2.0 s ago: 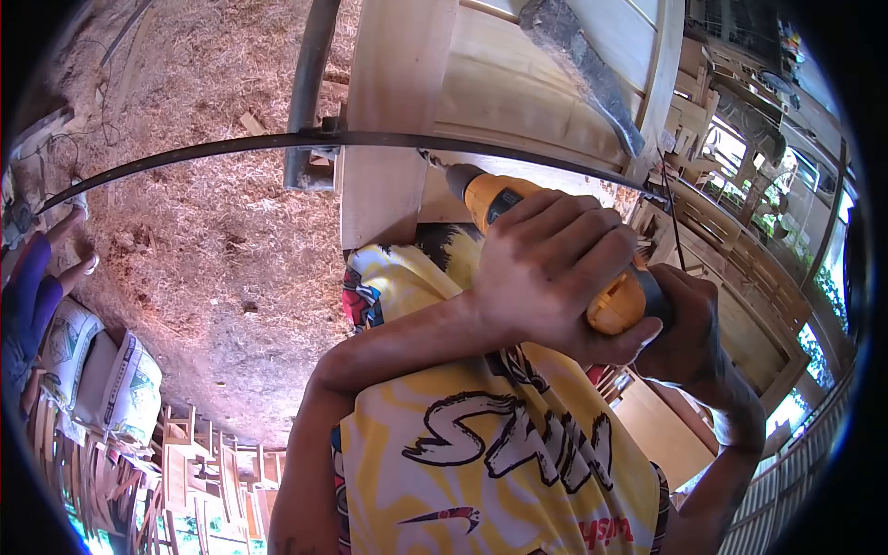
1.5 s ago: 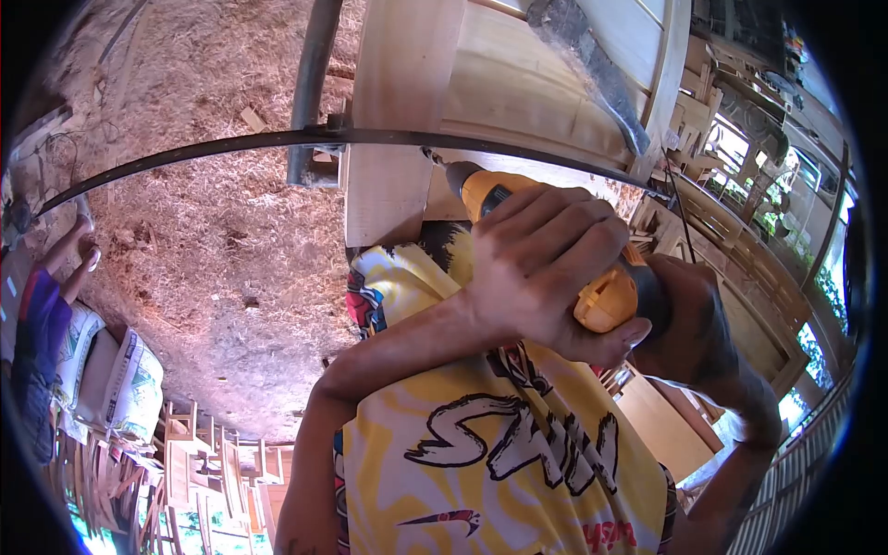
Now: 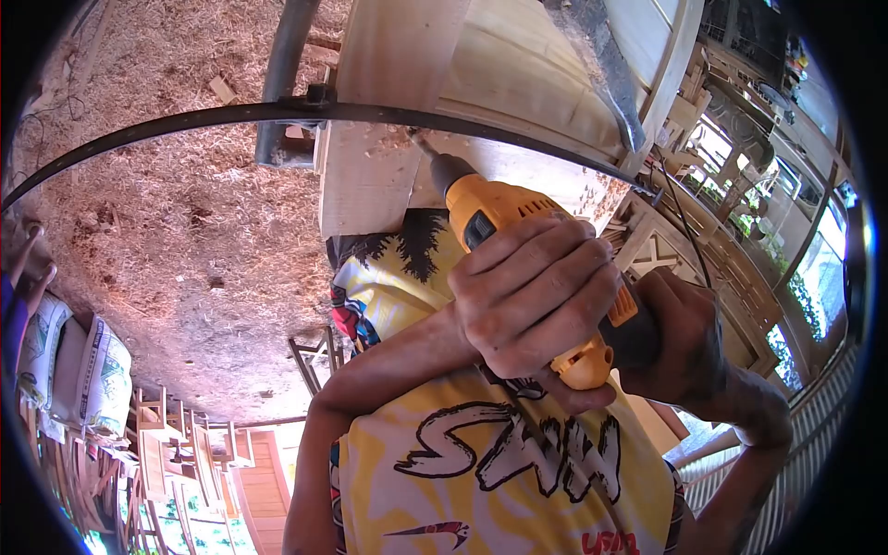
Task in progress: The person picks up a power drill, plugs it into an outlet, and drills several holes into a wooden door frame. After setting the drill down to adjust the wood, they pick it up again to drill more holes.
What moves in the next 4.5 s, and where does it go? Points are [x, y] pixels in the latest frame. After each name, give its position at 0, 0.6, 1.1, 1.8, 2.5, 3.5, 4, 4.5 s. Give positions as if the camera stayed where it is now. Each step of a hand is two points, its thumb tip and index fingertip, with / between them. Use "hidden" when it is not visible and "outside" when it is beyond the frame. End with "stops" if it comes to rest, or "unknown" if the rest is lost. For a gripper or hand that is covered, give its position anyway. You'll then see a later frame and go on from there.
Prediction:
yellow and black corded power drill: [541, 269] [536, 250] [535, 240] [534, 266] [524, 352] [489, 351] [484, 352] [483, 345]
left hand: [614, 385]/[604, 267] [603, 387]/[587, 245] [594, 353]/[571, 232] [608, 360]/[576, 282] [592, 451]/[574, 400] [543, 460]/[524, 400] [532, 465]/[515, 398] [523, 470]/[513, 386]
right hand: [621, 346]/[638, 308] [622, 329]/[642, 275] [622, 312]/[636, 254] [620, 314]/[638, 276] [600, 401]/[621, 364] [584, 398]/[586, 374] [580, 401]/[582, 380] [581, 400]/[591, 370]

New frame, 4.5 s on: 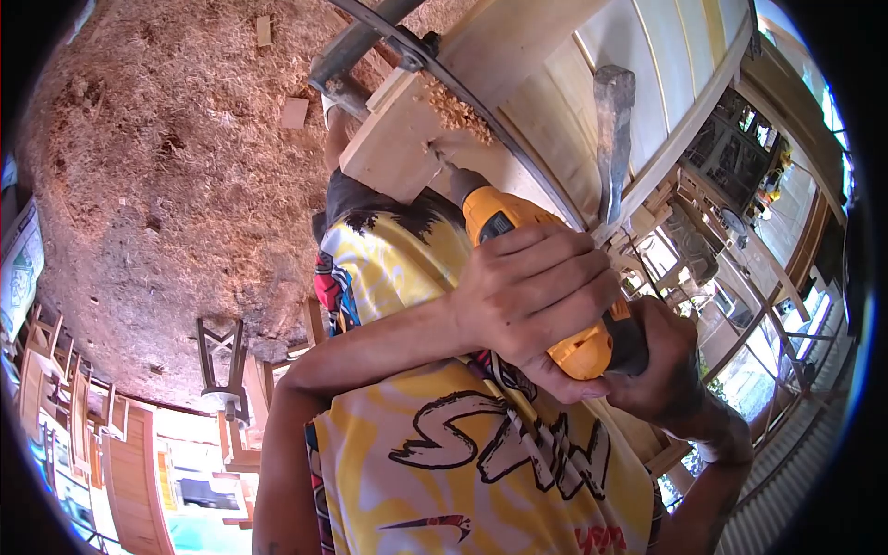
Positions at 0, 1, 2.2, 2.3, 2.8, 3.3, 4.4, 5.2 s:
yellow and black corded power drill: [544, 275] [538, 252] [529, 239] [514, 222] [652, 345] [601, 431] [638, 301] [656, 259]
left hand: [609, 380]/[610, 276] [597, 341]/[590, 243] [586, 317]/[575, 240] [571, 293]/[558, 224] [641, 438]/[674, 409] [523, 290]/[538, 284] [600, 247]/[597, 236] [661, 228]/[649, 210]
right hand: [603, 360]/[622, 321] [601, 337]/[618, 293] [598, 303]/[612, 266] [590, 287]/[601, 250] [629, 410]/[655, 389] [578, 441]/[574, 434] [634, 312]/[640, 301] [657, 268]/[658, 259]

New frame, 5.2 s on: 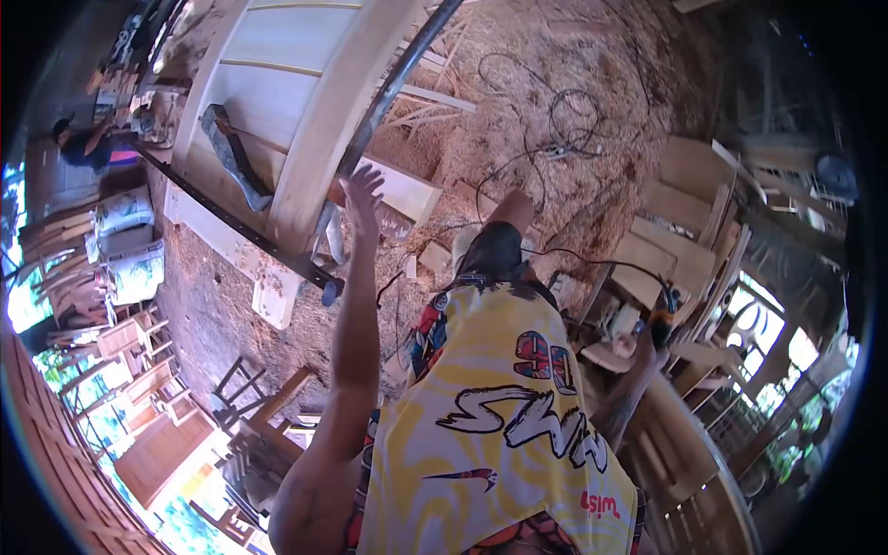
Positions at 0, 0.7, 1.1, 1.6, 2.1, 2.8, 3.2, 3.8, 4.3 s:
yellow and black corded power drill: [665, 312] [711, 225] [710, 100] [726, 25] outside hidden hidden hidden hidden
left hand: [345, 178]/[361, 168] [436, 217]/[433, 231] outside outside outside outside outside outside outside
right hand: [676, 334]/[670, 310] [730, 228]/[720, 225] [728, 108]/[714, 106] [726, 24]/[722, 30] outside unknown

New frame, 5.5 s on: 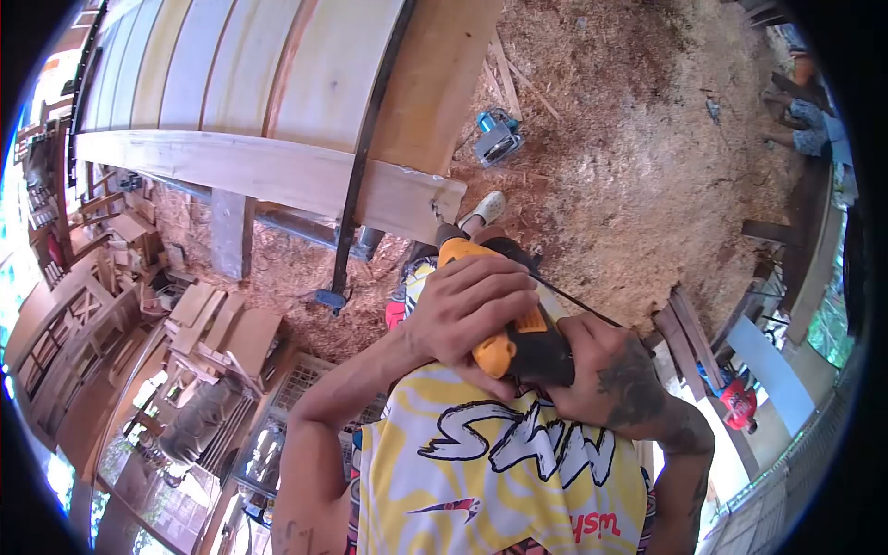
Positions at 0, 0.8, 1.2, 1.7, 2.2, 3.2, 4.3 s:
yellow and black corded power drill: [499, 305] [393, 267] [385, 260] [386, 259] [390, 250] [384, 242] [385, 227]
left hand: [524, 394]/[532, 299] [376, 342]/[401, 251] [364, 332]/[390, 240] [359, 328]/[389, 238] [343, 313]/[400, 215] [318, 289]/[390, 206] [335, 276]/[382, 191]
right hand: [539, 379]/[565, 339] [420, 364]/[451, 315] [405, 357]/[441, 313] [401, 359]/[439, 314] [407, 349]/[448, 321] [410, 352]/[444, 307] [425, 325]/[450, 271]

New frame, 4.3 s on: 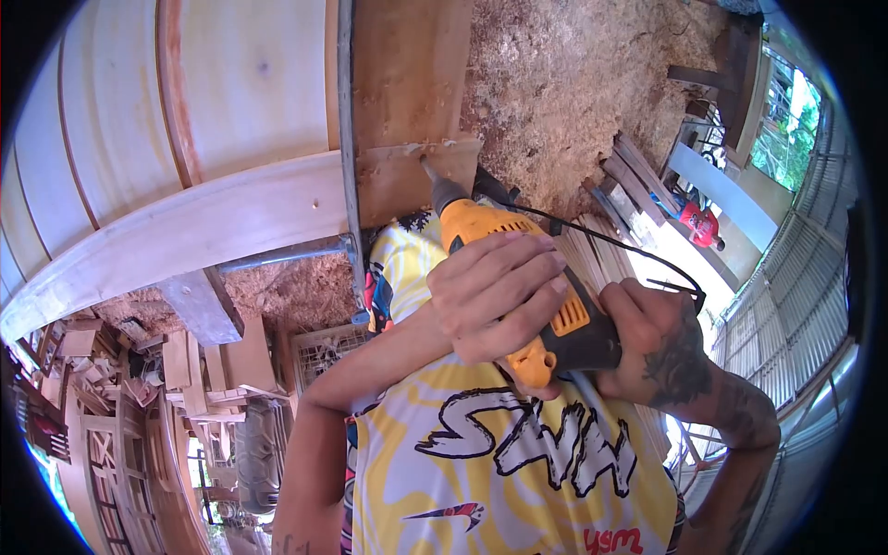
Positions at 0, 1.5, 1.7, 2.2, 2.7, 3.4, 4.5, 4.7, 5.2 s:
yellow and black corded power drill: [524, 287] [528, 307] [515, 278] [495, 256] [515, 368] [481, 361] [480, 358] [479, 356] [479, 348]
left hand: [562, 395]/[559, 280] [575, 393]/[564, 306] [563, 369]/[546, 277] [542, 330]/[521, 246] [567, 481]/[571, 379] [525, 491]/[528, 369] [520, 490]/[527, 366] [522, 484]/[526, 361] [514, 487]/[522, 354]
right hand: [595, 359]/[608, 311] [601, 361]/[618, 322] [601, 334]/[607, 279] [575, 300]/[585, 258] [589, 417]/[603, 378] [559, 417]/[574, 374] [564, 414]/[573, 368] [565, 409]/[574, 364] [570, 414]/[580, 370]

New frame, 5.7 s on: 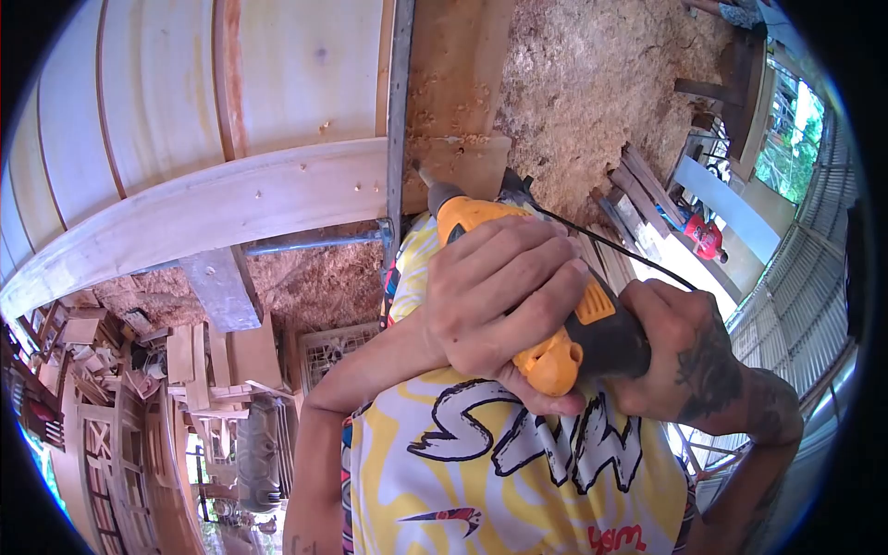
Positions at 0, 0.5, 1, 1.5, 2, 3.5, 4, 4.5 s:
yellow and black corded power drill: [529, 291] [516, 280] [510, 269] [485, 230] [507, 271] [617, 308] [634, 235] [584, 261]
left hand: [586, 410]/[575, 271] [555, 401]/[550, 260] [540, 326]/[520, 264] [526, 288]/[482, 220] [554, 369]/[518, 266] [669, 376]/[667, 323] [412, 224]/[370, 219] [389, 214]/[356, 202]
right hand: [611, 369]/[625, 316] [603, 362]/[612, 301] [606, 320]/[605, 274] [584, 267]/[573, 213] [623, 318]/[605, 262] [646, 355]/[669, 311] [622, 255]/[613, 255] [590, 266]/[578, 264]

